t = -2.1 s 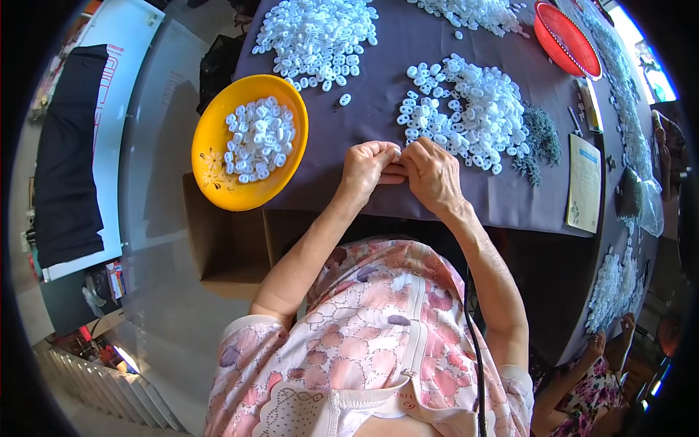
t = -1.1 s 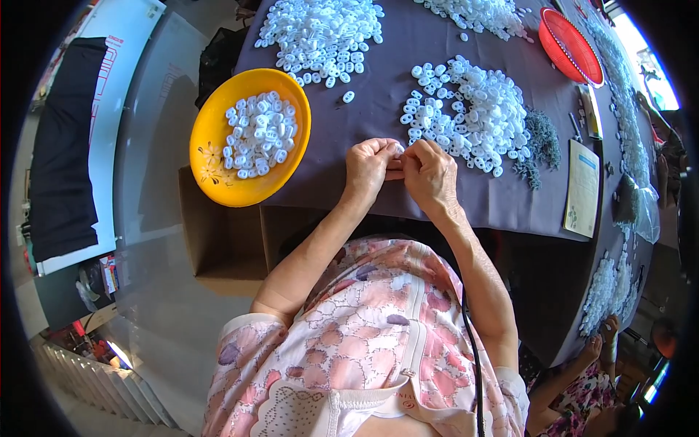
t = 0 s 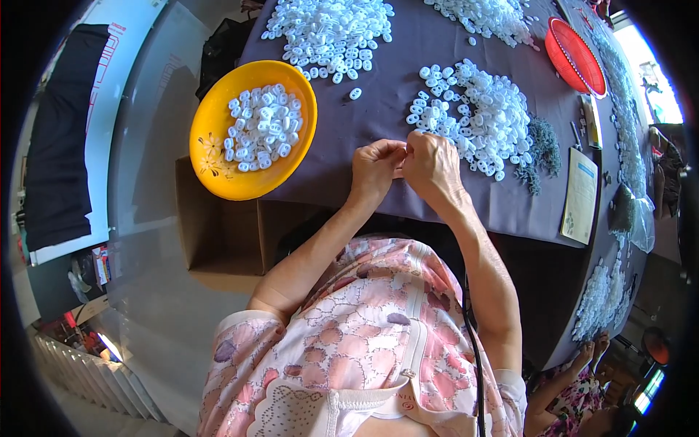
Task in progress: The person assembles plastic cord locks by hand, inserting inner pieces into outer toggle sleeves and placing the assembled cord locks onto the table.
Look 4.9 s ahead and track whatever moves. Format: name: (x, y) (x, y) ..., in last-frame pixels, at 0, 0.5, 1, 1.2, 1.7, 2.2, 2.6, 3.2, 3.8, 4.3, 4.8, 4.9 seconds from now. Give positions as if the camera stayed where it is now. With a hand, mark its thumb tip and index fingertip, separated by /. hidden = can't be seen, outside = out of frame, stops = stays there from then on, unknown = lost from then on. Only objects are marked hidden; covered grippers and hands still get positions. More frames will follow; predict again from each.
left hand: (402, 146)/(408, 147) (401, 144)/(408, 145) (398, 144)/(405, 143) (400, 144)/(405, 143) (404, 145)/(409, 146) (403, 148)/(407, 146) (404, 148)/(411, 149) (405, 150)/(410, 150) (405, 156)/(410, 149) (410, 163)/(413, 153) (388, 143)/(398, 140) (387, 144)/(398, 141)
right hand: (409, 151)/(415, 153) (412, 158)/(412, 157) (416, 156)/(414, 157) (415, 155)/(415, 157) (414, 152)/(415, 156) (415, 155)/(413, 157) (414, 159)/(415, 159) (411, 162)/(415, 162) (415, 162)/(415, 166) (415, 168)/(412, 168) (402, 158)/(398, 161) (403, 160)/(398, 161)

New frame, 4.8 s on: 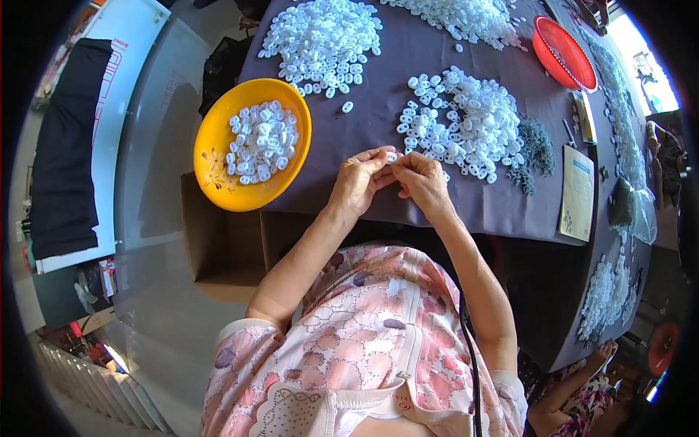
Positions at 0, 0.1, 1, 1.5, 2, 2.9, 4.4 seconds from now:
white oval plastic cord lock: (391, 157) (391, 157) (376, 158) (367, 159) (365, 162) (364, 166) (403, 182)
left hand: (382, 152)/(392, 149) (381, 153)/(391, 150) (370, 152)/(379, 149) (362, 153)/(370, 150) (358, 155)/(366, 154) (356, 159)/(367, 157) (390, 173)/(403, 172)
right hand: (395, 166)/(393, 169) (396, 168)/(392, 170) (485, 176)/(485, 173) (602, 212)/(602, 214) (606, 188)/(608, 182) (601, 190)/(612, 192) (401, 196)/(404, 168)

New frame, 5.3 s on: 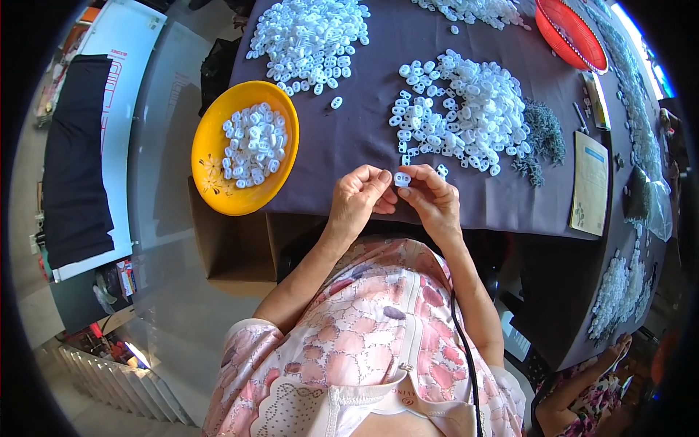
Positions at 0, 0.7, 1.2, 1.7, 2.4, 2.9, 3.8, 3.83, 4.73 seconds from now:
white oval plastic cord lock: (402, 179) (389, 178) (388, 179) hidden hidden hidden hidden hidden hidden
left hand: (384, 170)/(391, 179) (380, 169)/(383, 183) (379, 172)/(383, 182) (241, 140)/(253, 157) (398, 181)/(388, 185) (416, 181)/(408, 182) (421, 180)/(416, 181) (426, 182)/(421, 183) (418, 167)/(417, 168)
right hand: (401, 190)/(401, 171) (392, 192)/(392, 171) (391, 189)/(389, 171) (392, 191)/(389, 179) (484, 192)/(484, 185) (439, 177)/(444, 170) (487, 174)/(497, 173) (488, 174)/(497, 174) (518, 192)/(519, 189)

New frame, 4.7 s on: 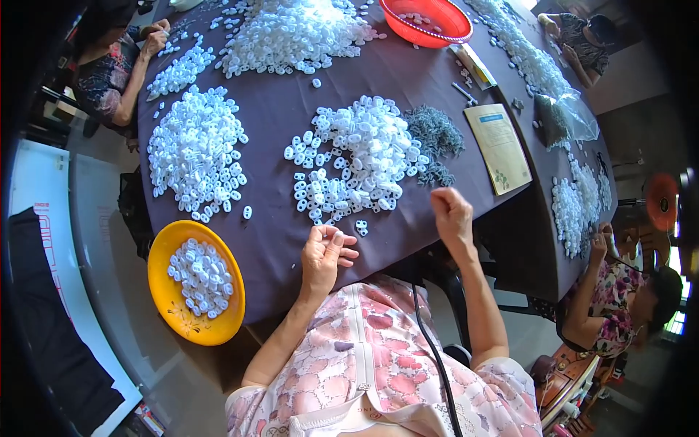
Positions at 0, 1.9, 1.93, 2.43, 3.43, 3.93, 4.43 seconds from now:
left hand: (339, 232)/(339, 232) (353, 226)/(347, 220) (356, 224)/(350, 218) (365, 209)/(362, 211) (369, 274)/(367, 270) (363, 294)/(359, 291) (332, 254)/(338, 251)
right hand: (435, 198)/(434, 196) (373, 220)/(371, 218) (375, 220)/(373, 218) (383, 218)/(379, 217) (382, 221)/(380, 221) (382, 223)/(379, 222) (360, 254)/(358, 252)

